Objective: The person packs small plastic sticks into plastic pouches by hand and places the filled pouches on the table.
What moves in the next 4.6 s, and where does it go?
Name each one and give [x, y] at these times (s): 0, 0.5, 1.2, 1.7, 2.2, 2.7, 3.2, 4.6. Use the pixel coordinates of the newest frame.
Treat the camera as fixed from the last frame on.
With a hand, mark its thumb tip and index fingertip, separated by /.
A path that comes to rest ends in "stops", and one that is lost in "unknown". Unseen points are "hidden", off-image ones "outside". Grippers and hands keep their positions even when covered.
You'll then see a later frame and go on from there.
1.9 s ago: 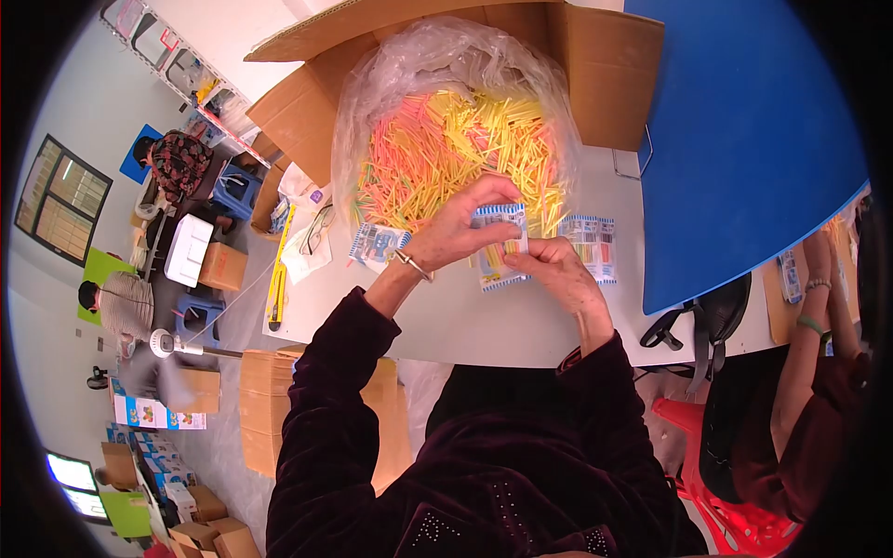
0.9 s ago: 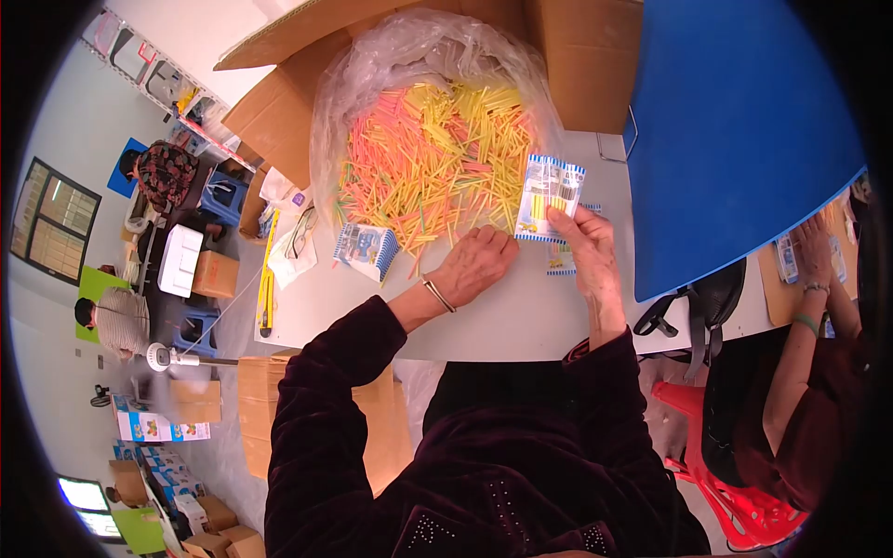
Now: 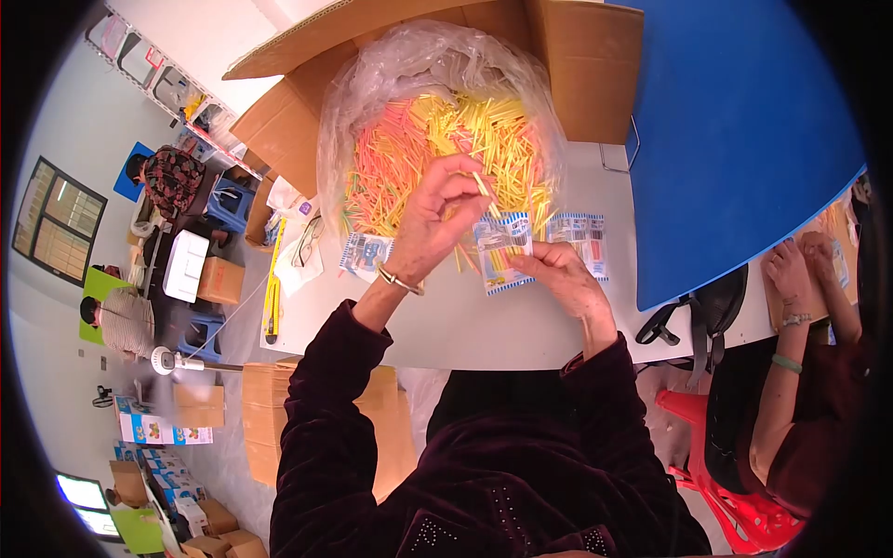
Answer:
blue-striped plastic pouch: [505, 252] [509, 254] [572, 246] [580, 246] stops
blue-striped plastic pouch: [368, 255] [368, 255] [376, 257] [407, 243] [453, 251] [469, 269] [491, 281] [484, 279]
few yellow plastic sticks: [487, 197] [503, 239] hidden hidden hidden hidden hidden hidden
left hand: [485, 206]/[479, 171] [506, 237]/[512, 224] [366, 257]/[347, 243] [392, 244]/[382, 222] [440, 252]/[435, 234] [461, 256]/[459, 241] [473, 204]/[485, 166] [483, 179]/[491, 161]
right hand: [514, 257]/[502, 261] [515, 265]/[504, 265] [570, 249]/[592, 216] [451, 261]/[463, 223] [469, 263]/[470, 249] [483, 266]/[487, 262] [505, 276]/[519, 277] [499, 279]/[504, 278]

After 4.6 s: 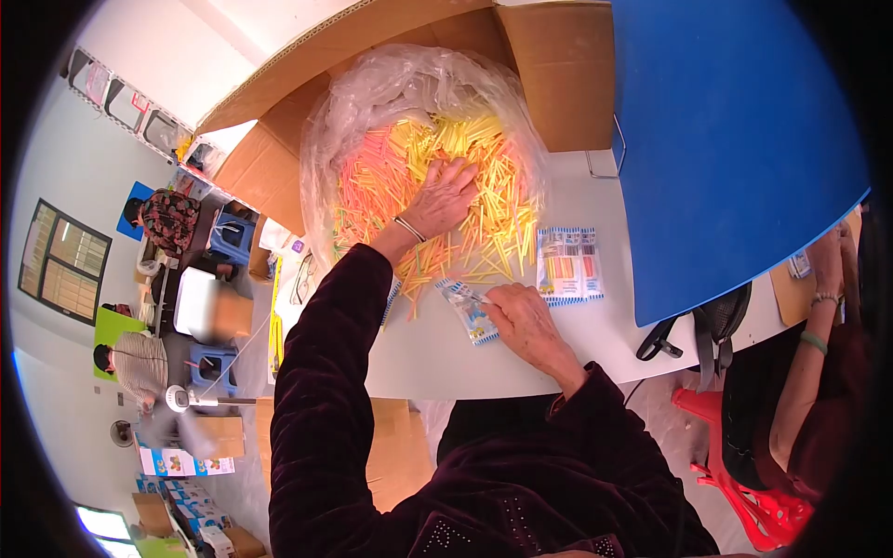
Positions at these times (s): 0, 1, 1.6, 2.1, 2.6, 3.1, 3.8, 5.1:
blue-striped plastic pouch: [472, 311] [518, 190] [473, 230] [475, 277] [475, 285] [475, 293] [473, 299] [475, 279]
bunch of pink and yellow sticks: hidden [463, 240] [481, 288] [404, 211] [429, 228] [437, 237] [432, 253] hidden
left hand: [466, 204]/[472, 184] [472, 216]/[477, 224] [497, 270]/[504, 274] [394, 180]/[418, 191] [424, 202]/[448, 215] [436, 215]/[455, 232] [439, 238]/[453, 251] [457, 261]/[458, 228]
right hand: [488, 309]/[493, 308] [523, 203]/[511, 193] [485, 231]/[479, 234] [489, 270]/[480, 272] unknown

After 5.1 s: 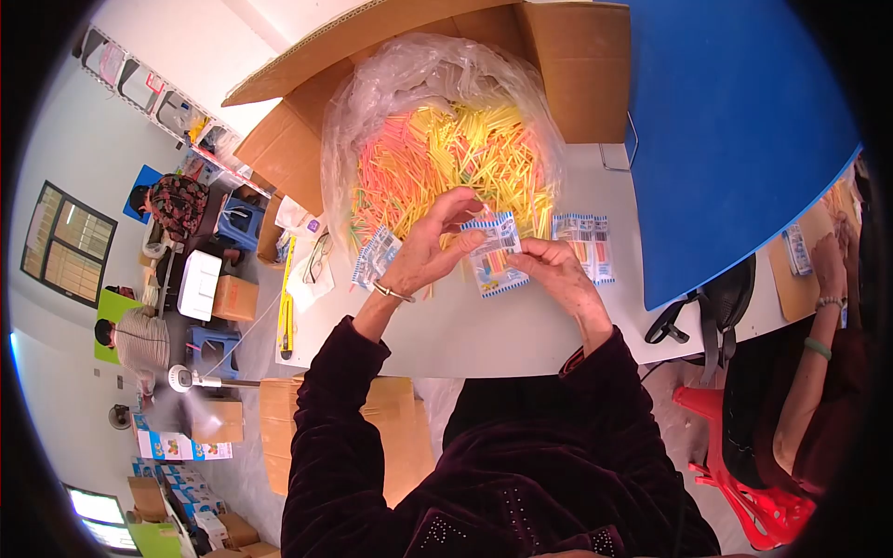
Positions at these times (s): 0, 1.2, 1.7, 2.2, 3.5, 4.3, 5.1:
blue-striped plastic pouch: [495, 254] [574, 201] [528, 240] [518, 256] [561, 255] [579, 251] [579, 251]
blue-striped plastic pouch: [375, 259] [375, 259] [375, 259] [375, 259] [387, 267] [483, 270] [574, 214]
few yellow plastic sticks: hidden [512, 236] [466, 171] [499, 227] hidden hidden hidden
left hand: [480, 235]/[481, 204] [504, 229]/[496, 225] [473, 181]/[460, 146] [508, 217]/[506, 200] [383, 256]/[372, 244] [465, 257]/[464, 249] [493, 211]/[514, 190]
right hand: [511, 260]/[501, 259] [567, 213]/[556, 210] [533, 245]/[524, 247] [521, 260]/[511, 260] [562, 242]/[584, 211] [491, 266]/[489, 257] [582, 221]/[578, 232]

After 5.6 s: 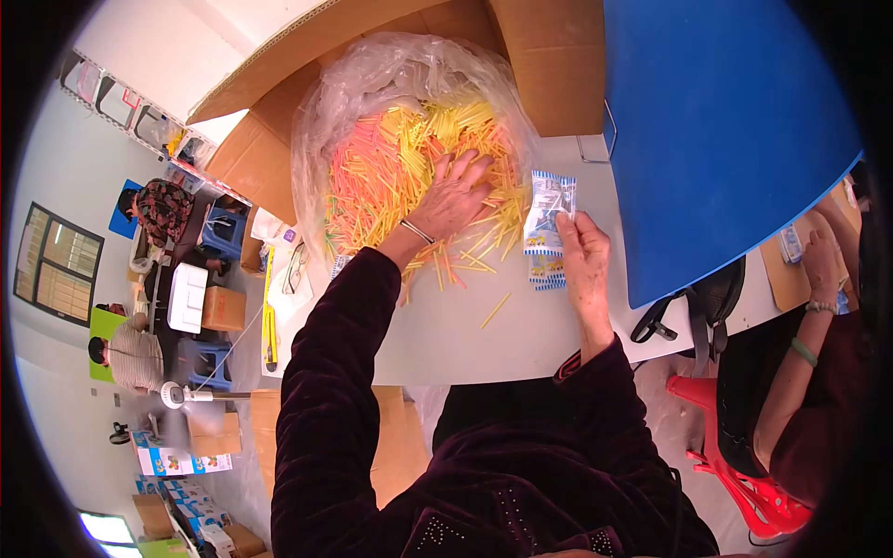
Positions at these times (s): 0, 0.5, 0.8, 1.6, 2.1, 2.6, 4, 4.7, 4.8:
blue-striped plastic pouch: [550, 213] [545, 215] [548, 215] [472, 252] [468, 266] [465, 282] [528, 212] [532, 218] [528, 220]
bunch of yellow plastic sticks: hidden hidden hidden [402, 180] [418, 193] [439, 216] hidden hidden hidden
few yellow plastic sticks: [495, 311] [495, 311] [495, 311] [495, 311] hidden hidden hidden hidden [481, 239]
left hand: [483, 207]/[488, 187] [485, 205]/[483, 184] [484, 202]/[480, 183] [399, 154]/[419, 162] [410, 167]/[440, 178] [450, 218]/[473, 229] [498, 314]/[493, 307] [475, 262]/[483, 251] [463, 246]/[472, 236]
right hand: [559, 218]/[557, 234] [556, 218]/[554, 234] [558, 219]/[553, 232] [492, 245]/[492, 256] unknown

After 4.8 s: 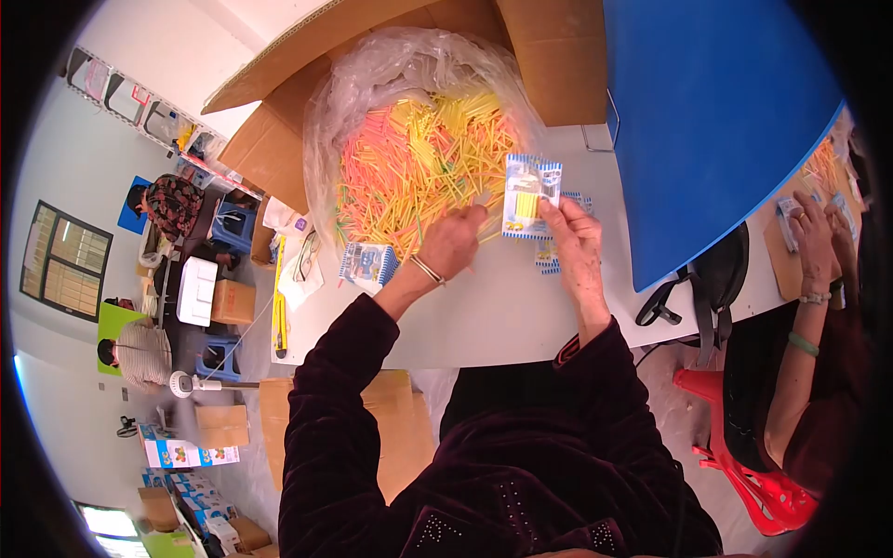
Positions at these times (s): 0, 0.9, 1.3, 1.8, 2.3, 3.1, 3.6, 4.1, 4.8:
blue-striped plastic pouch: [532, 197] [464, 250] [467, 250] [471, 261] [463, 238] [469, 240] [466, 239] [542, 227] [543, 242]
blue-striped plastic pouch: [366, 264] [366, 264] [366, 264] [366, 264] [366, 264] [366, 264] [366, 264] [369, 265] [400, 257]
few yellow plastic sticks: [488, 223] [457, 182] [474, 200] hidden hidden hidden hidden hidden hidden
left hand: [471, 230]/[480, 220] [460, 190]/[451, 149] [476, 202]/[479, 181] [507, 210]/[510, 203] [484, 223]/[486, 194] [487, 230]/[484, 185] [490, 230]/[482, 179] [363, 256]/[352, 242] [391, 256]/[384, 245]
right hand: [547, 204]/[536, 202] [499, 247]/[489, 246] [497, 250]/[487, 247] [495, 256]/[486, 256] [502, 234]/[489, 226] [502, 244]/[491, 236] [502, 244]/[493, 236] [578, 233]/[584, 208] [457, 250]/[466, 232]

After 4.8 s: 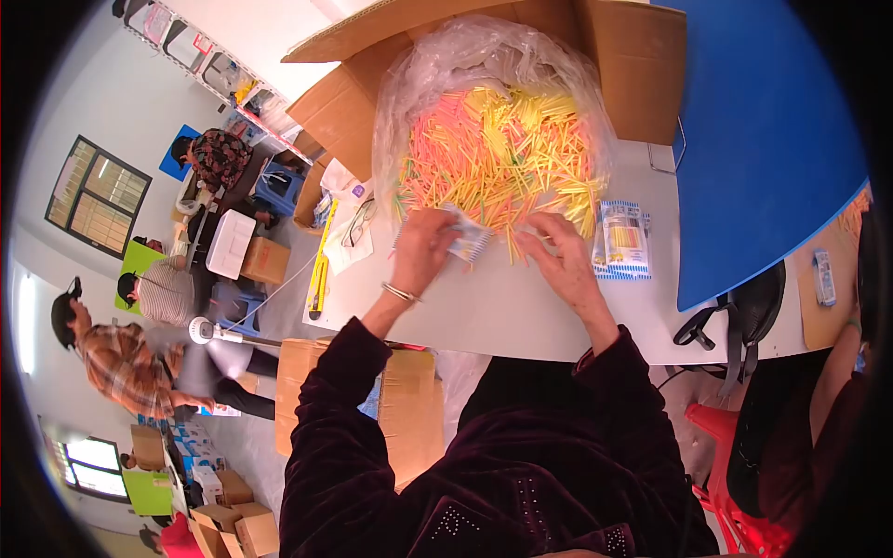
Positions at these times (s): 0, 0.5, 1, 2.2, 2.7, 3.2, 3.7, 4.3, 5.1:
blue-striped plastic pouch: [465, 237] [522, 243] [563, 242] [639, 204] [620, 176] [565, 177] [577, 172] [535, 209] [532, 225]
bunch of yellow plastic sticks: hidden hidden hidden hidden [540, 161] [546, 246] [530, 208] [464, 131] [500, 158]
left hand: [454, 235]/[450, 223] [505, 242]/[505, 228] [539, 230]/[539, 216] [553, 193]/[550, 180] [545, 182]/[543, 184] [561, 234]/[567, 246] [545, 209]/[552, 218] [470, 120]/[488, 127] [519, 171]/[532, 176]
right hand: [524, 239]/[534, 224] [532, 253]/[529, 246] [571, 249]/[575, 251] [632, 223]/[620, 223] [612, 194]/[600, 187] [566, 189]/[555, 185] [574, 188]/[568, 181] [545, 218]/[538, 216] [540, 232]/[528, 229]

